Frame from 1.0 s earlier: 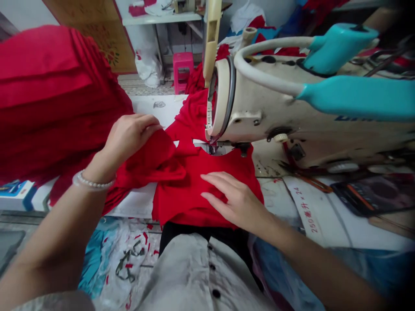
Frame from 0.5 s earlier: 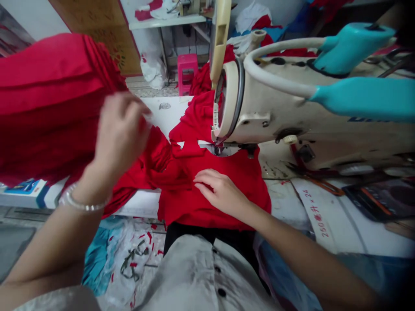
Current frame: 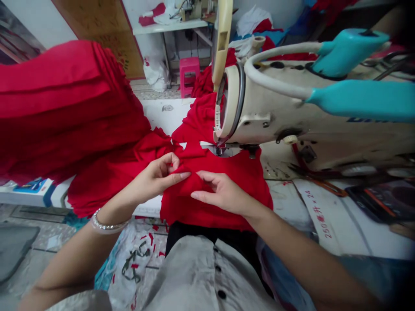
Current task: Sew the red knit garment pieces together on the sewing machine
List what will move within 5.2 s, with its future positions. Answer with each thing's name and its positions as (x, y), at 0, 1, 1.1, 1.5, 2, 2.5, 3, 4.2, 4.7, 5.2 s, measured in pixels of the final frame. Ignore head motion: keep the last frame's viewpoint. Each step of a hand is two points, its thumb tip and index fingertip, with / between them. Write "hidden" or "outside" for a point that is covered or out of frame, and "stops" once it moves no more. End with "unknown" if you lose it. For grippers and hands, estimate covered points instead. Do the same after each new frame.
red knit fabric piece: (162, 173) (169, 176) (170, 175) (182, 174) (192, 175) (186, 166) (184, 165) (188, 165) (183, 165) (183, 182)
red garment panel with straps: (219, 192) (219, 192) (219, 192) (219, 192) (233, 185) (233, 185) (231, 188) (229, 176) (227, 179) (231, 189)
left hand: (188, 175)/(173, 172) (182, 154)/(177, 158) (178, 155)/(174, 159) (206, 155)/(206, 154) (216, 158)/(214, 156) (212, 189)/(220, 187) (208, 191)/(218, 189) (212, 158)/(215, 159) (210, 155)/(214, 153) (218, 167)/(217, 171)
right hand: (192, 198)/(192, 185) (196, 192)/(198, 189) (194, 195)/(196, 191) (215, 202)/(199, 193) (224, 190)/(217, 190) (224, 190)/(219, 189) (235, 195)/(224, 188) (389, 182)/(380, 171) (278, 182)/(272, 167) (227, 161)/(222, 154)

